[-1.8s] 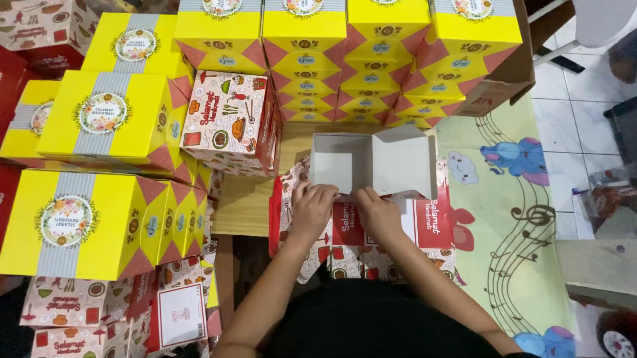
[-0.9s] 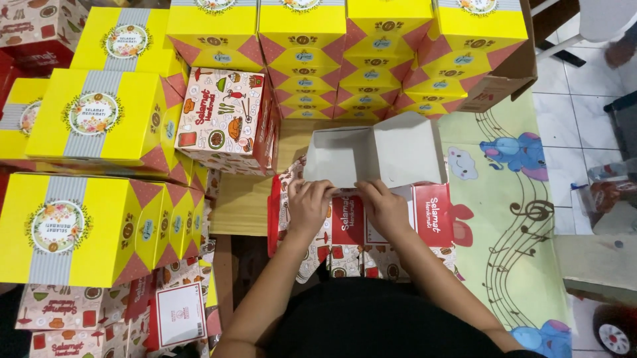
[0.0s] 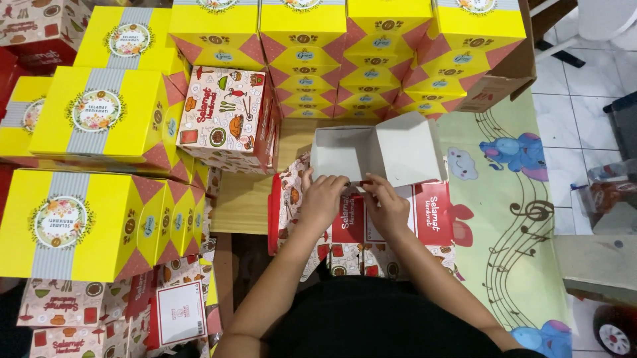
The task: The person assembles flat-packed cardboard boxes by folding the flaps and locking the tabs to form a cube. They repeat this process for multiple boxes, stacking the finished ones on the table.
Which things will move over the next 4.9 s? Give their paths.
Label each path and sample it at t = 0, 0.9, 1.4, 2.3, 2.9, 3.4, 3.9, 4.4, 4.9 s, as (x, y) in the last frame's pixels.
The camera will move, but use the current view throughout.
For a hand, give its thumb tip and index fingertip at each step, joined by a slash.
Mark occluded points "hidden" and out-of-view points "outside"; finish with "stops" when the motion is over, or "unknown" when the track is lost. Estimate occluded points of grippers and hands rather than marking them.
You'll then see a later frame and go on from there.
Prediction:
red and white food-print cardboard box: (370, 155) (368, 155) (374, 157) (376, 155) (375, 154) (375, 152) (370, 156) (370, 156) (358, 171)
left hand: (344, 188)/(347, 185) (339, 195)/(343, 186) (334, 193)/(343, 188) (342, 192)/(350, 189) (343, 192)/(349, 187) (348, 191)/(353, 179) (332, 206)/(339, 205) (342, 194)/(344, 191) (326, 185)/(315, 166)
right hand: (369, 189)/(366, 188) (370, 189)/(371, 190) (366, 194)/(366, 195) (372, 186)/(369, 186) (373, 185)/(371, 186) (368, 192)/(356, 179) (369, 200)/(354, 191) (363, 202)/(350, 189) (361, 206)/(369, 216)

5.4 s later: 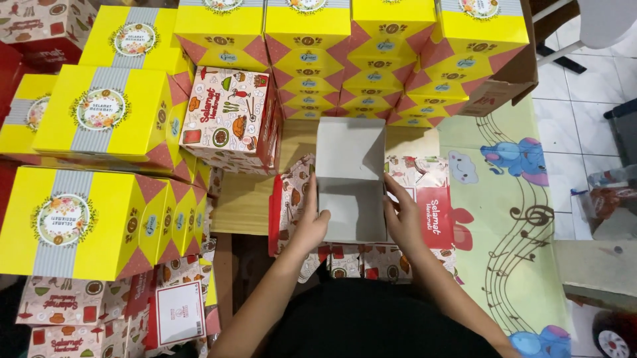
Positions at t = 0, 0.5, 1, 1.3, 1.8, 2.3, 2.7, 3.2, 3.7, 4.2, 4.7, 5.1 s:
red and white food-print cardboard box: (350, 187) (352, 187) (352, 187) (352, 185) (353, 198) (357, 206) (358, 195) (359, 190) (357, 193) (359, 188) (363, 191) (361, 193)
left hand: (329, 210)/(313, 173) (323, 188)/(312, 169) (329, 181)/(310, 160) (329, 168)/(305, 154) (320, 177)/(328, 154) (324, 192)/(324, 178) (317, 193)/(329, 186) (319, 201)/(327, 166) (320, 224)/(325, 177) (314, 197)/(325, 165) (319, 200)/(330, 164) (315, 208)/(325, 168)
right hand: (386, 199)/(386, 174) (379, 196)/(385, 176) (377, 188)/(388, 161) (374, 183)/(391, 156) (397, 177)/(393, 155) (394, 194)/(398, 178) (386, 188)/(385, 184) (395, 193)/(389, 171) (393, 208)/(385, 181) (400, 183)/(392, 165) (409, 185)/(397, 170) (401, 196)/(392, 176)

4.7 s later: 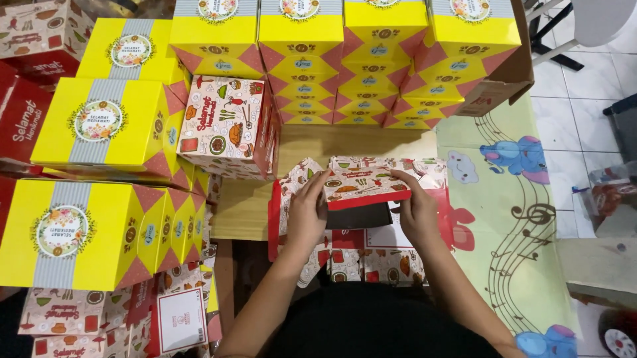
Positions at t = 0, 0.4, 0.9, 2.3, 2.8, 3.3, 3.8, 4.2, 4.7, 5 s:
red and white food-print cardboard box: (362, 196) (361, 198) (357, 197) (355, 185) (354, 178) (355, 177) (355, 178) (353, 184) (336, 184) (204, 133)
left hand: (318, 205)/(329, 169) (315, 214)/(324, 174) (328, 232)/(321, 177) (315, 207)/(315, 173) (328, 208)/(328, 199) (326, 204)/(326, 197) (326, 204)/(325, 197) (340, 226)/(311, 178) (338, 237)/(308, 193) (266, 177)/(167, 190)
right hand: (409, 189)/(396, 174) (401, 200)/(391, 180) (388, 220)/(384, 181) (400, 203)/(397, 183) (383, 205)/(381, 196) (385, 203)/(383, 200) (385, 206)/(384, 202) (389, 203)/(387, 187) (387, 196)/(386, 196) (376, 204)/(368, 197)

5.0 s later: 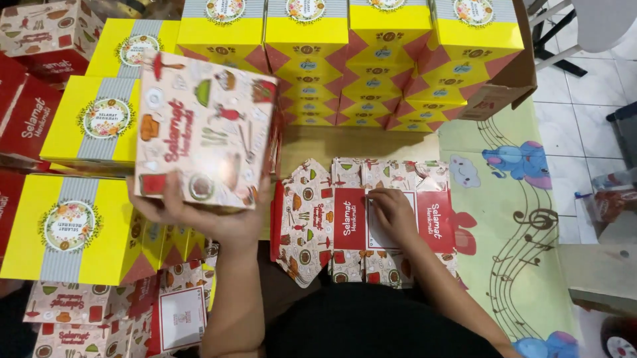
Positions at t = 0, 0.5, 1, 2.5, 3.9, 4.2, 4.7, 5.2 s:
red and white food-print cardboard box: (207, 131) (213, 105) stops
flat food-print cardboard box blank: (364, 219) (364, 219) (364, 220) (400, 228) (365, 190) (350, 189) stops
left hand: (267, 175)/(169, 185) (257, 132)/(190, 123) (273, 134)/(214, 134) (316, 201)/(297, 178) (357, 216)/(360, 198) (379, 225)/(381, 199) (375, 225)/(387, 205) (395, 221)/(393, 190)
right hand: (376, 204)/(368, 198) (369, 207)/(360, 196) (373, 208)/(372, 189) (477, 209)/(486, 189) (447, 212)/(449, 184) (403, 205)/(400, 185) (398, 171)/(394, 154) (411, 205)/(424, 182)

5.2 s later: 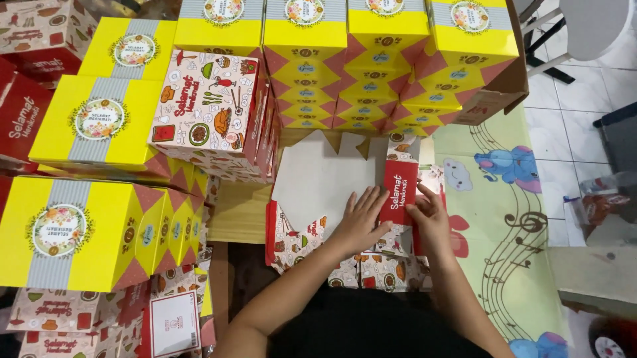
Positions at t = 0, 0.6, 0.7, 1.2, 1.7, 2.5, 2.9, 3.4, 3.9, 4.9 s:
left hand: (392, 224)/(390, 193) (355, 212)/(356, 186) (342, 211)/(338, 186) (332, 210)/(308, 181) (325, 204)/(310, 173) (310, 198)/(309, 169) (325, 193)/(308, 172) (302, 189)/(292, 169) (310, 191)/(304, 174) (343, 179)/(324, 152)
right hand: (407, 208)/(420, 186) (377, 201)/(373, 186) (364, 201)/(360, 185) (332, 189)/(343, 165) (335, 195)/(339, 172) (337, 195)/(340, 172) (340, 195)/(340, 173) (343, 193)/(346, 170) (339, 209)/(336, 191) (339, 208)/(337, 191)

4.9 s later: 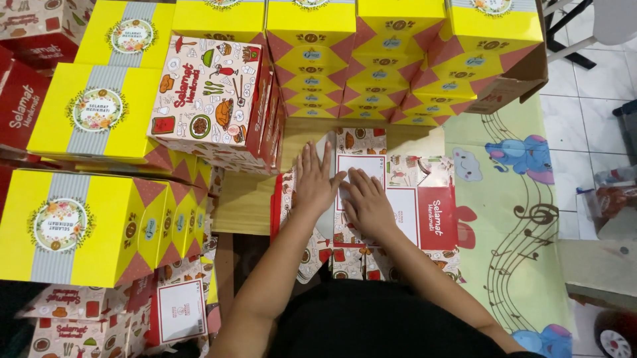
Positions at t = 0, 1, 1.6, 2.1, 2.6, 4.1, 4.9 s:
flat food-print cardboard box blank: (344, 185) (345, 185) (346, 184) (345, 186) (347, 185) (361, 184) (360, 184)
left hand: (347, 171)/(328, 143) (348, 202)/(320, 171) (348, 182)/(326, 153) (331, 225)/(312, 196) (316, 204)/(310, 188) (329, 218)/(340, 205) (354, 165)/(331, 138)
right hand: (343, 201)/(341, 183) (343, 200)/(341, 181) (343, 201)/(345, 185) (343, 200)/(340, 180) (328, 209)/(333, 192) (383, 196)/(390, 172) (383, 197)/(390, 172)

